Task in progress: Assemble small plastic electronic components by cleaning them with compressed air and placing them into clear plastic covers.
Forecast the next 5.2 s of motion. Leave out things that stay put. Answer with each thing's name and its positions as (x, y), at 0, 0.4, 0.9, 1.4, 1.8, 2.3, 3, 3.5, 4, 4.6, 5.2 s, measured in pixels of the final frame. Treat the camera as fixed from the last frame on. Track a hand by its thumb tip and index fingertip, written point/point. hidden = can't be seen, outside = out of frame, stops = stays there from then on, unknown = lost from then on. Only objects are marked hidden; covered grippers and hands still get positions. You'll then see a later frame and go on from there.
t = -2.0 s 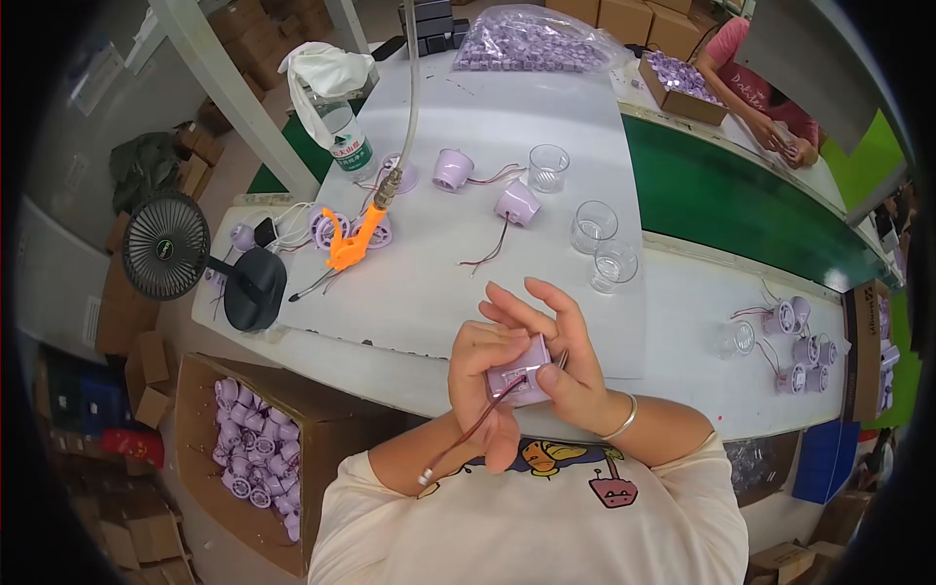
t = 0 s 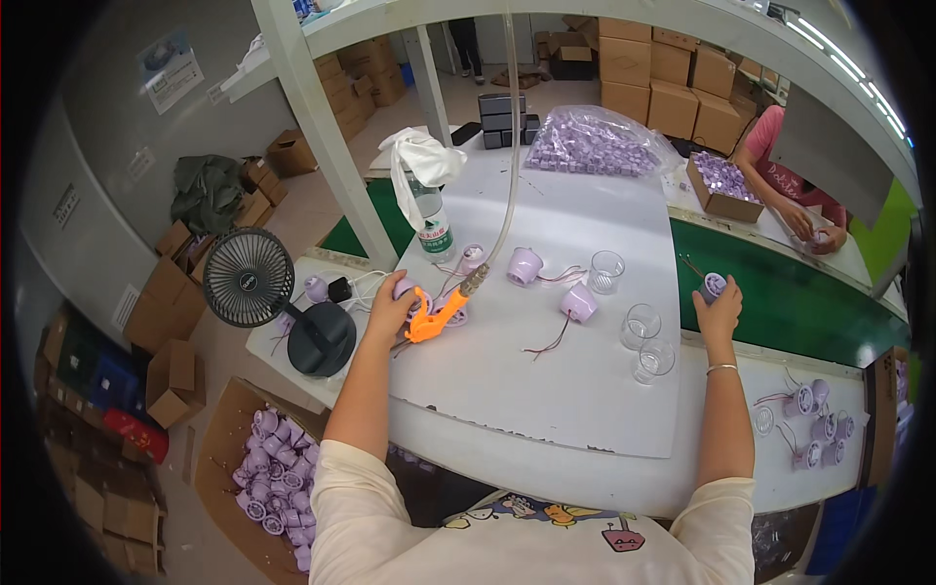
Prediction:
purple component with clear cover: (712, 287) (777, 314) stops
purple component with wires: (405, 290) (394, 276) (606, 425) (600, 474) (643, 454) (690, 428) (656, 442) hidden hidden (628, 406) (607, 427)
clear plastic cover: (654, 363) (654, 363) (654, 363) (654, 363) (648, 359) (606, 437) (609, 426) (605, 428) (609, 433) (575, 417) (591, 433)
left hand: (416, 292)/(408, 272) (415, 290)/(385, 267) (548, 469)/(557, 418) (580, 429)/(587, 416) (648, 373)/(623, 341) (598, 389)/(640, 404) (595, 433)/(611, 398) (591, 444)/(612, 399) (599, 428)/(618, 397) (526, 425)/(553, 391) (548, 458)/(577, 403)
right hand: (697, 296)/(729, 276) (655, 333)/(674, 297) (589, 446)/(579, 406) (584, 460)/(579, 427) (698, 363)/(700, 363) (662, 409)/(660, 410) (628, 436)/(627, 436) (622, 432)/(623, 428) (604, 435)/(604, 428) (600, 439)/(616, 370) (615, 444)/(601, 386)

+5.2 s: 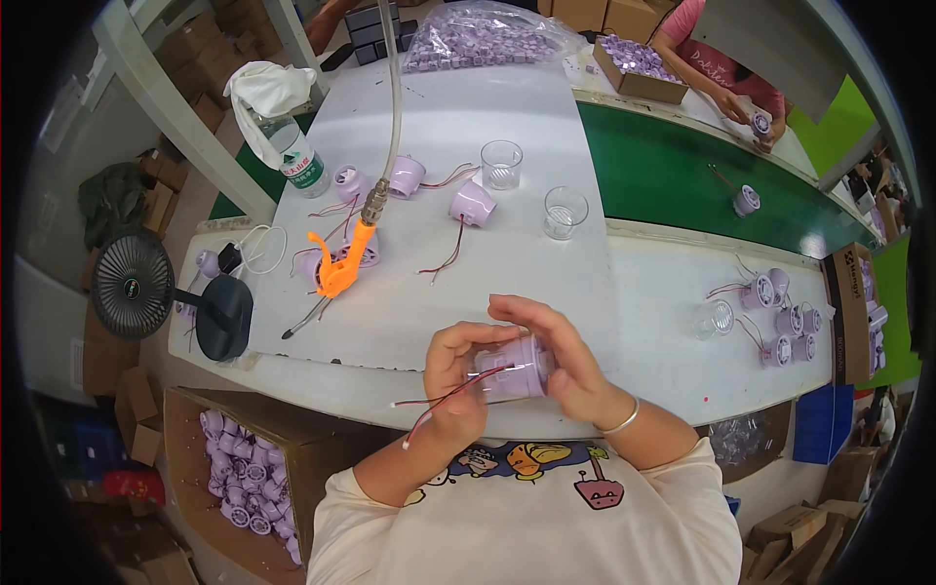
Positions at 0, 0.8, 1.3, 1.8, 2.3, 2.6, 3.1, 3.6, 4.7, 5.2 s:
purple component with wires: (515, 369) (527, 348) (503, 354) (507, 360) (524, 358) (538, 352) (658, 186) (761, 204) stops
purple component with wires: (309, 266) (309, 266) (309, 266) (309, 266) (309, 266) (309, 266) (309, 266) (309, 266) (497, 411) (521, 437)
clear plastic cover: (505, 370) (513, 358) (499, 363) (503, 367) (516, 368) (529, 352) hidden hidden hidden hidden
clear plastic cover: (565, 212) (565, 212) (565, 212) (565, 212) (565, 212) (565, 212) (565, 212) (547, 227) (514, 272) (514, 272)
orange air blow gun: (342, 266) (342, 266) (342, 266) (342, 266) (342, 266) (342, 266) (345, 270) (255, 271) (293, 234) (293, 234)
left hand: (455, 412)/(486, 329) (513, 339)/(511, 310) (461, 307)/(517, 319) (466, 353)/(481, 323) (487, 330)/(501, 330) (530, 343)/(521, 321) (309, 262)/(303, 247) (247, 275)/(230, 267) (484, 413)/(493, 369) (482, 395)/(474, 398)
right hand: (540, 377)/(510, 304) (582, 344)/(543, 275) (501, 391)/(516, 316) (502, 387)/(516, 324) (506, 387)/(523, 336) (520, 381)/(512, 318) (632, 201)/(662, 175) (524, 211)/(531, 185) (502, 446)/(484, 404) (503, 429)/(492, 404)

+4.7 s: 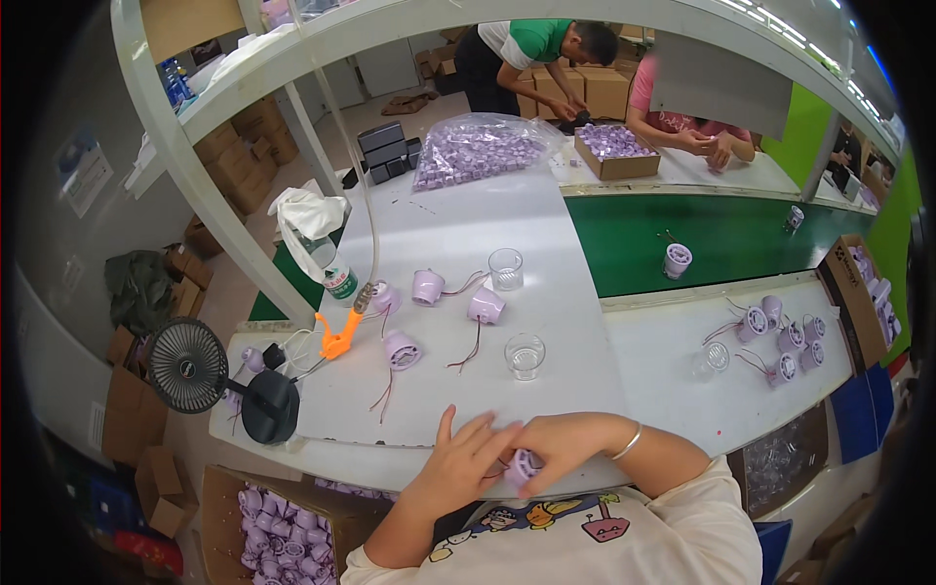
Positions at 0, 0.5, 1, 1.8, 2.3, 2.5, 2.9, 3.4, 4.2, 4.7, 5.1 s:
purple component with wires: (522, 467) (543, 478) (586, 399) (590, 420) (554, 398) (548, 390) (539, 394) (527, 402) (500, 392) (602, 256) (664, 246)
clear plastic cover: (525, 355) (525, 355) (523, 360) (536, 415) (517, 412) (511, 410) (520, 413) (528, 422) (504, 413) hidden hidden
left hand: (512, 474)/(516, 435) (507, 453)/(500, 457) (537, 378)/(511, 338) (555, 430)/(546, 381) (483, 392)/(513, 385) (453, 402)/(491, 375) (440, 415)/(507, 380) (502, 456)/(524, 397) (494, 376)/(534, 382) (406, 363)/(384, 354) (407, 384)/(404, 387)
right hand: (530, 497)/(512, 467) (527, 477)/(515, 459) (571, 367)/(570, 369) (561, 416)/(557, 419) (549, 438)/(543, 408) (542, 431)/(541, 388) (545, 440)/(536, 374) (560, 407)/(523, 376) (526, 444)/(529, 376) (596, 266)/(618, 239) (542, 307)/(546, 267)

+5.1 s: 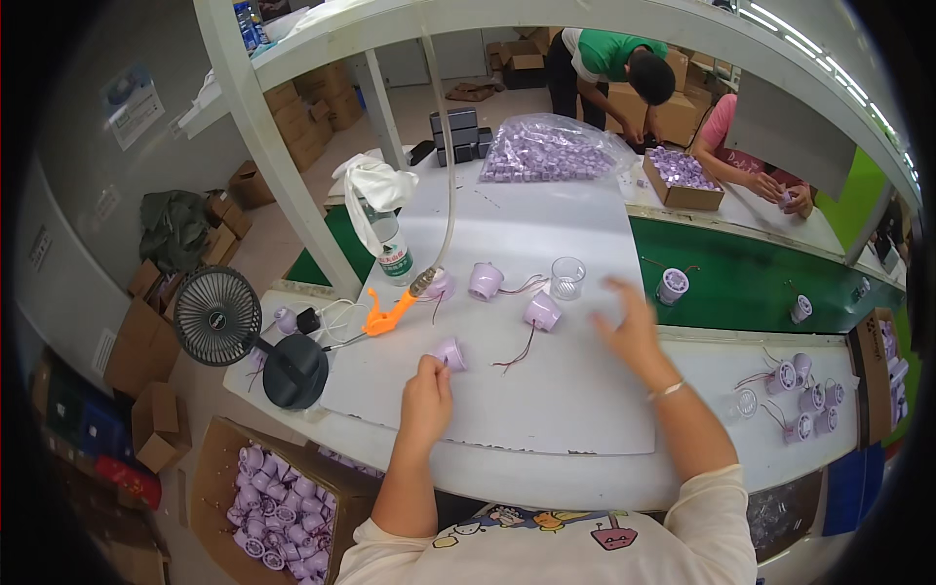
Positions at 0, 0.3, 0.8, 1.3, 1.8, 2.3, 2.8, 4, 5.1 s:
purple component with wires: (449, 355) (518, 413) (551, 448) (654, 360) (648, 366) (626, 422) (631, 391) (585, 427) (569, 422)
clear plastic cover: (566, 278) (566, 278) (566, 278) (569, 276) (585, 316) (584, 395) (555, 399) (558, 409) (554, 428)
left hand: (446, 375)/(442, 377) (499, 408)/(497, 411) (530, 436)/(535, 434) (575, 293)/(548, 256) (594, 336)/(565, 286) (606, 415)/(574, 366) (520, 363)/(572, 381) (550, 415)/(561, 382) (538, 466)/(543, 385)
right hand: (595, 323)/(608, 283) (517, 424)/(491, 386) (547, 456)/(535, 436) (642, 321)/(643, 320) (635, 329)/(632, 332) (617, 374)/(608, 383) (613, 374)/(617, 371) (563, 417)/(559, 410) (577, 427)/(548, 382)

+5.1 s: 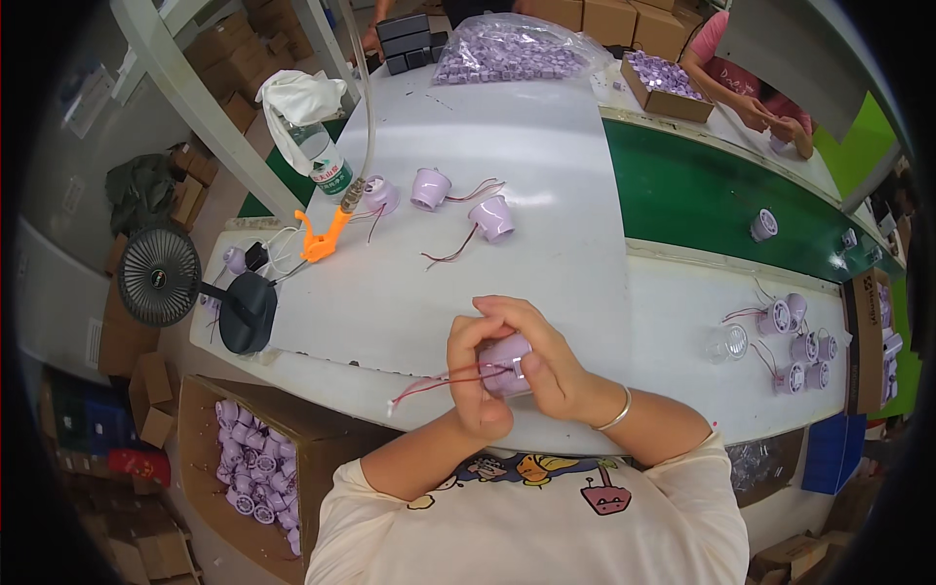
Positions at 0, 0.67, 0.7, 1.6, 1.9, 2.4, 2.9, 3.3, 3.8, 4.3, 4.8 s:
purple component with wires: (506, 366) (497, 342) (498, 342) (660, 208) (660, 208) hidden hidden hidden hidden hidden hidden
orange air blow gun: (320, 238) (320, 238) (320, 238) (320, 238) (320, 238) (341, 249) (351, 282) (326, 353) (263, 412) (258, 405) (333, 400)
purple component with wires: (491, 218) (491, 218) (491, 218) (465, 214) (416, 236) stops
purple component with wires: (430, 189) (430, 189) (430, 189) (427, 186) hidden hidden hidden (385, 197) stops
pair of purple wired components: hidden hidden hidden hidden hidden hidden hidden (234, 406) (236, 413) (238, 425) (253, 402)
left hand: (475, 416)/(485, 311) (456, 306)/(487, 301) (455, 306)/(482, 299) (274, 452)/(257, 446) (299, 477)/(277, 469) (284, 452)/(261, 457) (255, 446)/(236, 433) (255, 409)/(224, 400) (250, 418)/(227, 405) (258, 431)/(235, 419) (243, 390)/(267, 381)
right hand: (526, 365)/(493, 307) (503, 382)/(507, 300) (506, 379)/(512, 296) (452, 172)/(452, 161) (413, 216)/(376, 197) (359, 222)/(345, 219) (381, 255)/(331, 239) (348, 342)/(306, 308) (261, 391)/(260, 384) (256, 409)/(256, 386) (345, 398)/(333, 372)

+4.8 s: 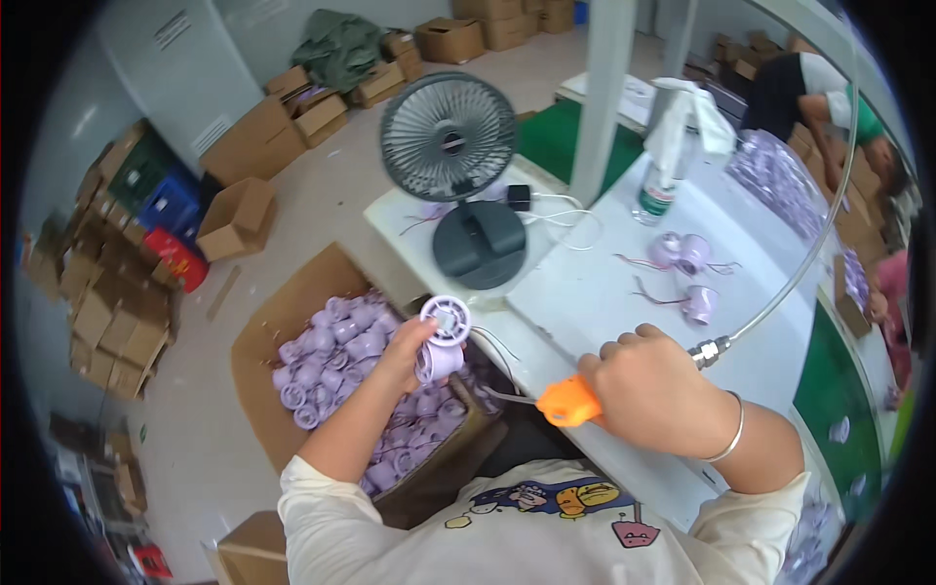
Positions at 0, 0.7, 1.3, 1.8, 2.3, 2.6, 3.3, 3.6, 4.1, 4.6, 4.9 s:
orange air blow gun: (572, 401) (685, 422) (687, 417) (578, 415) (510, 398) (554, 394) (683, 384) (686, 335) stops
pair of purple wired components: (442, 338) (658, 301) stops
pair of purple wired components: hidden hidden (352, 343) (387, 343) (402, 356) (420, 363) (575, 280) stops
plastic bottle with green label: (658, 192) (658, 192) (658, 192) (658, 192) (658, 192) (658, 192) (658, 192) (658, 192) (656, 169) (642, 110) (642, 169)
white cloth: (687, 123) (687, 123) (687, 123) (687, 123) (687, 123) (687, 123) (687, 123) (678, 115) (708, 112) (697, 148) (709, 115)
left hand: (432, 316)/(456, 322) (435, 295)/(436, 291) (369, 372)/(357, 341) (388, 363)/(374, 323) (406, 375)/(393, 333) (423, 361)/(416, 332) (591, 283)/(569, 252) (577, 280)/(559, 251) (570, 275)/(555, 249) (577, 277)/(560, 249) (579, 279)/(561, 249)
right hand: (603, 411)/(611, 383) (704, 434)/(709, 403) (703, 428)/(706, 395) (616, 409)/(617, 389) (558, 401)/(571, 381) (589, 406)/(595, 377) (690, 371)/(688, 356) (655, 178)/(684, 115) (708, 110)/(728, 116) (728, 142)/(718, 133) (699, 117)/(729, 111)

